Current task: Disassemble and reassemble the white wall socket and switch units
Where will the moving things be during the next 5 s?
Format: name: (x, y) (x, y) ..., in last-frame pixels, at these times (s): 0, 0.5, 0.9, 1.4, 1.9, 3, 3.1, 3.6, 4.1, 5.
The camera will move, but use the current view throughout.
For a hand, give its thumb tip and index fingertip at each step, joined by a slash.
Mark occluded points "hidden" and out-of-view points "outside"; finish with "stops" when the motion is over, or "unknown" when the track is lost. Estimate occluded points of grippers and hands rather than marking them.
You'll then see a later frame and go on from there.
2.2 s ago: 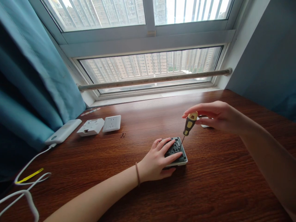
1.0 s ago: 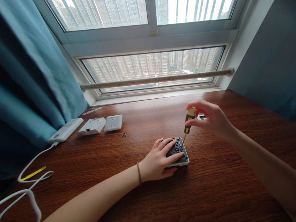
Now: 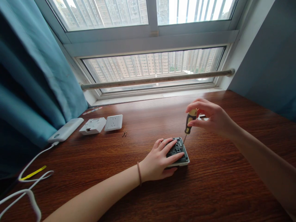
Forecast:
right hand: (189, 125)/(186, 114) (190, 125)/(185, 114) (193, 123)/(186, 112) (194, 121)/(187, 112) (190, 120)/(186, 109) (190, 118)/(186, 109) (193, 117)/(187, 104) (192, 116)/(187, 105) (192, 116)/(188, 106) (189, 118)/(191, 109)

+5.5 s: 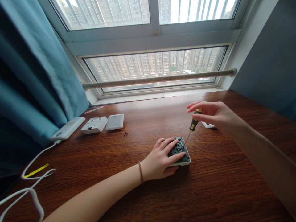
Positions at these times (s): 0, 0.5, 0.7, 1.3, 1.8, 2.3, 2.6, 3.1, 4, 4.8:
yellow and grey screwdriver: (194, 125) (191, 123) (189, 122) (190, 124) (191, 123) (188, 123) (191, 124) (197, 139) (192, 145) (199, 157)
small dark metal screw: hidden hidden hidden hidden hidden hidden hidden hidden (183, 147) (158, 136)
right hand: (194, 116)/(189, 110) (191, 114)/(193, 108) (194, 113)/(189, 104) (196, 112)/(192, 104) (193, 115)/(192, 104) (192, 116)/(190, 106) (190, 117)/(188, 109) (188, 146)/(188, 145) (185, 146)/(185, 147) (186, 156)/(184, 149)

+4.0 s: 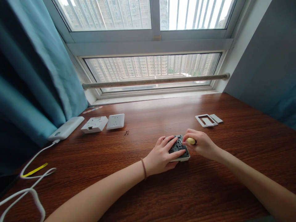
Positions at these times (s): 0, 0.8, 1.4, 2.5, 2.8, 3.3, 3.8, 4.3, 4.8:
yellow and grey screwdriver: (191, 141) (198, 151) (194, 157) (210, 149) (182, 136) (146, 123) (150, 126) (156, 131) (159, 129)
small dark metal screw: (183, 143) (161, 133) hidden hidden (131, 133) stops
left hand: (177, 162)/(185, 151) (158, 137)/(157, 140) (132, 133)/(129, 135) (149, 138)/(148, 133) (182, 150)/(183, 139) (154, 127)/(153, 126) (159, 131)/(158, 131) (165, 140)/(163, 136) (165, 140)/(164, 132)
right hand: (184, 142)/(184, 143) (187, 150)/(185, 144) (185, 156)/(181, 150) (200, 150)/(199, 143) (175, 145)/(179, 131) (178, 158)/(172, 133) (179, 164)/(170, 138) stops

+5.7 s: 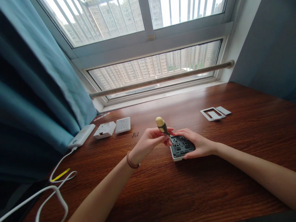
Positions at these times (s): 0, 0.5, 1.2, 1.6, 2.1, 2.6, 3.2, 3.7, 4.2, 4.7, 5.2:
yellow and grey screwdriver: (164, 128) (167, 123) (164, 121) (163, 121) (167, 120) (160, 122) (158, 124) (161, 124) (157, 122) (158, 122) (160, 121)
left hand: (170, 137)/(174, 133) (180, 133)/(179, 127) (173, 128)/(168, 123) (174, 128)/(168, 125) (173, 128)/(171, 124) (171, 126)/(170, 118) (174, 133)/(169, 123) (168, 124)/(167, 121) (164, 119)/(162, 120) (166, 121)/(163, 121) (168, 124)/(165, 120)

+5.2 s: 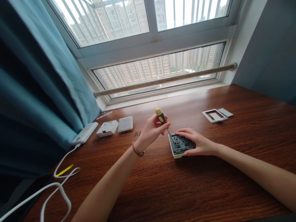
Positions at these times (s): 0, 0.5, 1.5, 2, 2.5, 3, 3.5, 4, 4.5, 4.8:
yellow and grey screwdriver: (163, 121) (163, 122) (165, 122) (161, 123) (165, 122) (167, 121) (163, 122) (165, 122) (161, 122) (183, 151)
left hand: (171, 124)/(168, 119) (175, 130)/(170, 121) (174, 126)/(172, 120) (174, 128)/(170, 119) (173, 129)/(169, 122) (174, 128)/(173, 120) (176, 129)/(170, 120) (175, 129)/(171, 121) (172, 124)/(172, 123) (185, 144)/(189, 140)

